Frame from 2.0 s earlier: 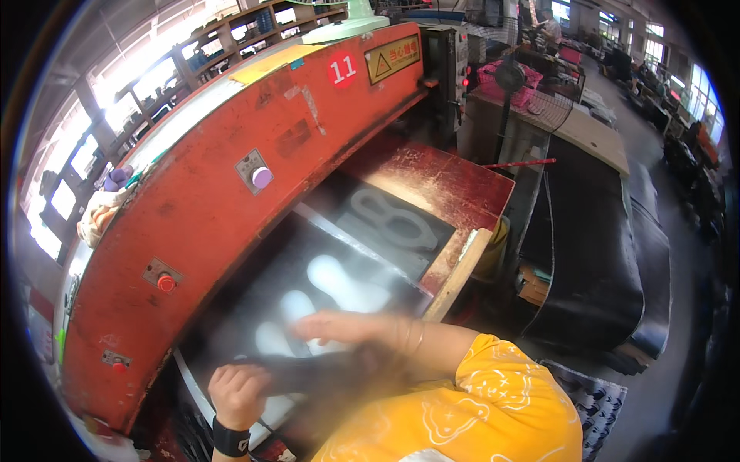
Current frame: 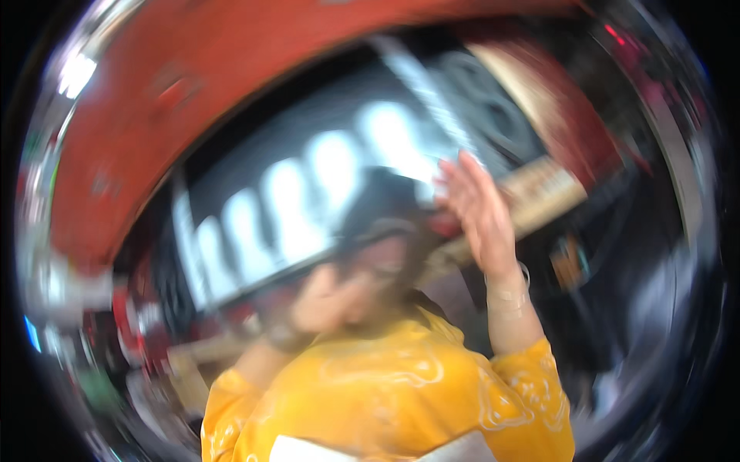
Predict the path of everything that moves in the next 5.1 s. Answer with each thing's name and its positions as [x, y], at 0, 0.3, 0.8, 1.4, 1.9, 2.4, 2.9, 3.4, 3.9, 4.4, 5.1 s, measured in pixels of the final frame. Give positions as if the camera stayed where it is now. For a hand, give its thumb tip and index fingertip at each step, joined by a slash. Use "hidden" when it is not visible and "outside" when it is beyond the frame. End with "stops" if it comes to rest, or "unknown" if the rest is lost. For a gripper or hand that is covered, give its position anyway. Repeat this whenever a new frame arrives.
grey sole-shaped cutting die: [486, 104] [486, 104] [486, 104] [486, 104] [486, 104] [471, 85] [283, 138] [233, 171] [209, 190] [208, 192] [196, 169]
large black rubber sheet: [295, 144] [295, 144] [295, 144] [295, 143] [302, 184] [316, 149] [258, 178] stops
red sliding press table with wooden edge: [335, 260] [335, 260] [335, 260] [335, 260] [335, 260] [335, 260] [335, 260] [335, 260] [335, 260] [335, 260] [310, 210]
bunch of black sole cutouts: [384, 231] [244, 252] [164, 301] [169, 296] stops
left hand: [363, 269]/[359, 294] [222, 290]/[217, 270] [156, 299]/[156, 299] [216, 290]/[199, 267] [211, 302]/[201, 288] [204, 277]/[195, 260] [215, 263]/[206, 247] [214, 262]/[202, 250] [212, 262]/[200, 249] [211, 260]/[199, 246] [215, 235]/[212, 232]
right hand: [509, 213]/[502, 184] [233, 229]/[227, 197] [336, 175]/[333, 162] [477, 128]/[491, 121] [498, 213]/[507, 199] [468, 120]/[472, 80] [273, 165]/[273, 125] [243, 216]/[226, 182] [212, 236]/[197, 209] [210, 240]/[193, 215] outside

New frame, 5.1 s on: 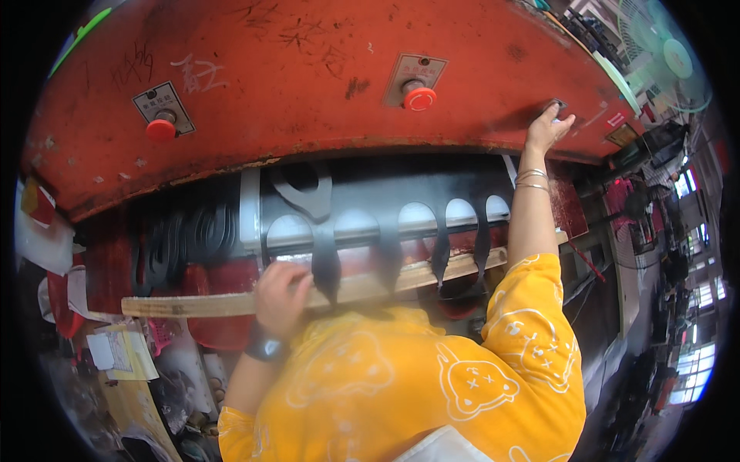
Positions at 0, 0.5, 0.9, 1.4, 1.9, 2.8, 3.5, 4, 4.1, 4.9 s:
grey sole-shaped cutting die: [305, 182] [303, 189] [301, 194] [299, 201] [371, 210] hidden [374, 167] [365, 195] [379, 205] [497, 199]
red sliding press table with wooden edge: [358, 263] [351, 228] [351, 224] [371, 298] [382, 331] [358, 235] [354, 238] [370, 318] [371, 331] [367, 290]
left hand: [309, 278]/[305, 273] [309, 233]/[302, 242] [309, 237]/[300, 245] [332, 323]/[316, 331] [347, 365]/[333, 370] [314, 229]/[307, 238] [315, 240]/[307, 253] [335, 331]/[324, 339] [339, 346]/[329, 353] [337, 304]/[324, 273]
right hand: [553, 105]/[575, 116] [430, 232]/[429, 215] [425, 254]/[425, 231] [304, 253]/[296, 199] [381, 273]/[367, 232] [535, 133]/[559, 130] [439, 264]/[437, 235] [366, 247]/[363, 201] [389, 257]/[381, 211] [542, 133]/[568, 133]

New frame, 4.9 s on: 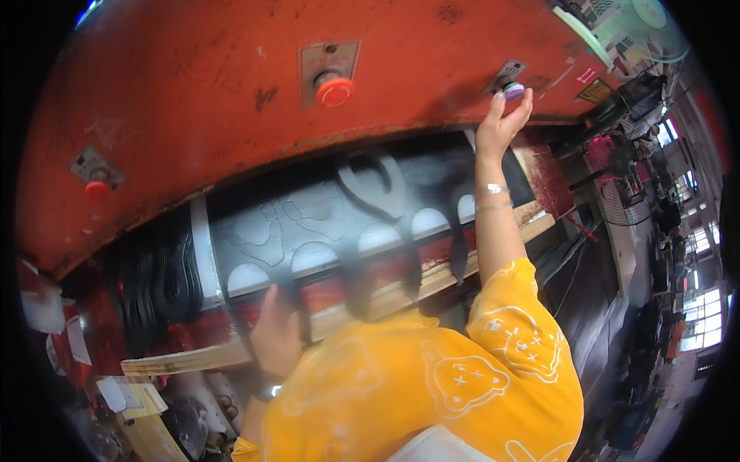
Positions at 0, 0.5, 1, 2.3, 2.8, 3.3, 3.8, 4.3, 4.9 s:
grey sole-shaped cutting die: [370, 177] [370, 177] [370, 177] [370, 177] [370, 177] [370, 177] [370, 177] [471, 186] [474, 163]
red sliding press table with wooden edge: [341, 286] [338, 230] [345, 233] [371, 306] [365, 237] [376, 211] [379, 273] [392, 326] [379, 271]
left hand: [292, 316]/[273, 286] [261, 243]/[248, 220] [259, 251]/[244, 228] [306, 339]/[289, 314] [257, 273]/[248, 256] [246, 246]/[239, 227] [285, 308]/[271, 288] [315, 367]/[299, 348] [289, 312]/[279, 296]
right hand: [494, 93]/[526, 89] [437, 182]/[444, 169] [413, 242]/[410, 225] [460, 167]/[483, 134] [485, 149]/[502, 137] [427, 219]/[433, 213] [447, 202]/[458, 178] [467, 226]/[467, 190] [517, 98]/[547, 95]

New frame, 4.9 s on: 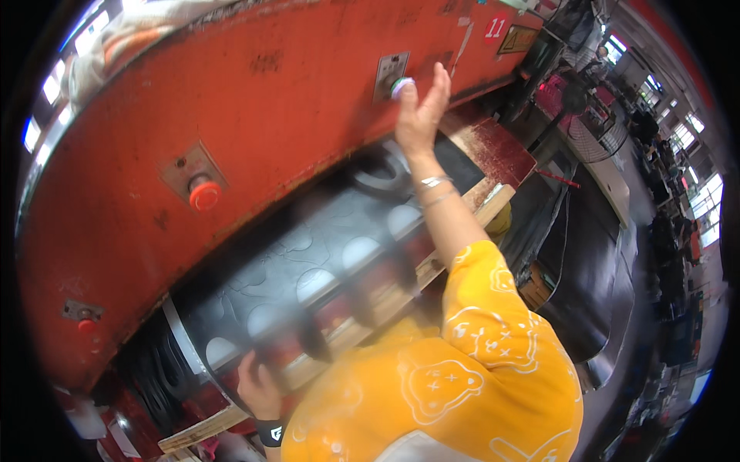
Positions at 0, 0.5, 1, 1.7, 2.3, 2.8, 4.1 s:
grey sole-shaped cutting die: [382, 171] hidden hidden [405, 202] [492, 205] stops
large black rubber sheet: [303, 248] [303, 248] [303, 248] [303, 248] [303, 248] [389, 314] [394, 319]
red sliding press table with wooden edge: [345, 303] [328, 249] [327, 241] [374, 342] [372, 354] stops
left hand: [263, 365]/[252, 353] [217, 317]/[207, 302] [221, 320]/[211, 306] [258, 423]/[240, 410] [240, 422]/[215, 411] [253, 458]/[236, 450] [435, 352]/[448, 325]
right hand: [399, 85]/[435, 65] [419, 159]/[423, 161] [417, 202]/[424, 201] [410, 234]/[405, 197] [483, 237]/[484, 234] [518, 329]/[515, 328] [474, 332]/[477, 332]

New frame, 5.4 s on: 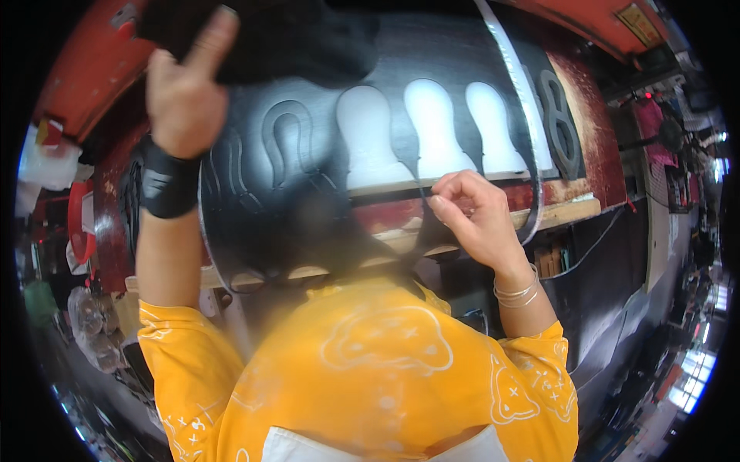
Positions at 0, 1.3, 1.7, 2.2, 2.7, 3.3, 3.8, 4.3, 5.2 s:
large black rubber sheet: [341, 133] [348, 61] stops
bunch of black sole cutouts: [266, 35] [251, 236] [112, 106] [258, 104] [312, 142] [244, 98] [294, 94] [509, 115] [485, 163]
left hand: [221, 73]/[233, 30] [236, 242]/[256, 215] [76, 127]/[73, 103] [178, 135]/[162, 84] [271, 164]/[275, 142] [223, 179]/[149, 137] [348, 182]/[351, 138] [492, 152]/[473, 125] [470, 211]/[471, 209]
right hand: [425, 212]/[431, 210] [292, 223]/[303, 239] [285, 256]/[295, 243] [377, 110]/[369, 70] [368, 142]/[356, 118] [297, 53]/[294, 40] [248, 59]/[244, 21] [518, 128]/[507, 88] [604, 188]/[606, 175]

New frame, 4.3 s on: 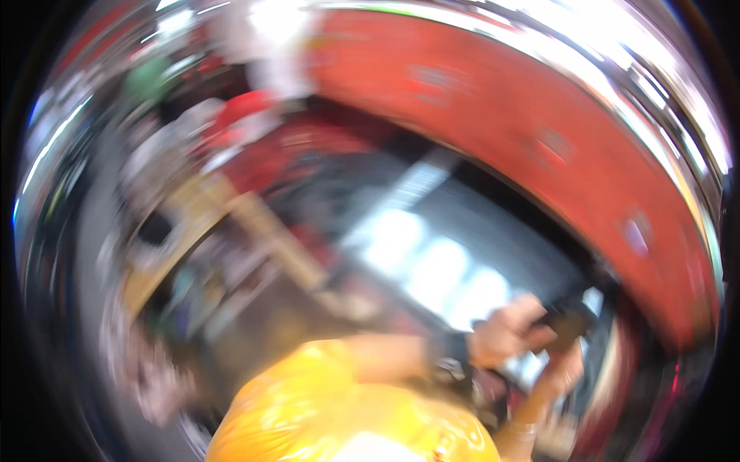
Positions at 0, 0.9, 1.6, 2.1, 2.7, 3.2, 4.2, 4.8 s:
bunch of black sole cutouts: [561, 329] [530, 351] [301, 158] [313, 181] [296, 148] [336, 184] [260, 135] [256, 128]
pile of black sole outlines: [327, 186] [327, 186] [327, 186] [327, 186] [327, 186] [341, 196] [263, 138] [252, 125]
left hand: [543, 338]/[543, 322] [506, 368]/[505, 370] [276, 196]/[279, 183] [292, 188]/[291, 168] [279, 166]/[279, 166] [329, 169]/[324, 164] [223, 151]/[276, 154] [224, 139]/[282, 135]
right hand: [560, 339]/[569, 319] [586, 427]/[593, 420] [326, 102]/[325, 100] [328, 162]/[328, 147] [310, 115]/[308, 101] [350, 164]/[361, 143] [262, 141]/[273, 107] [248, 140]/[281, 89]

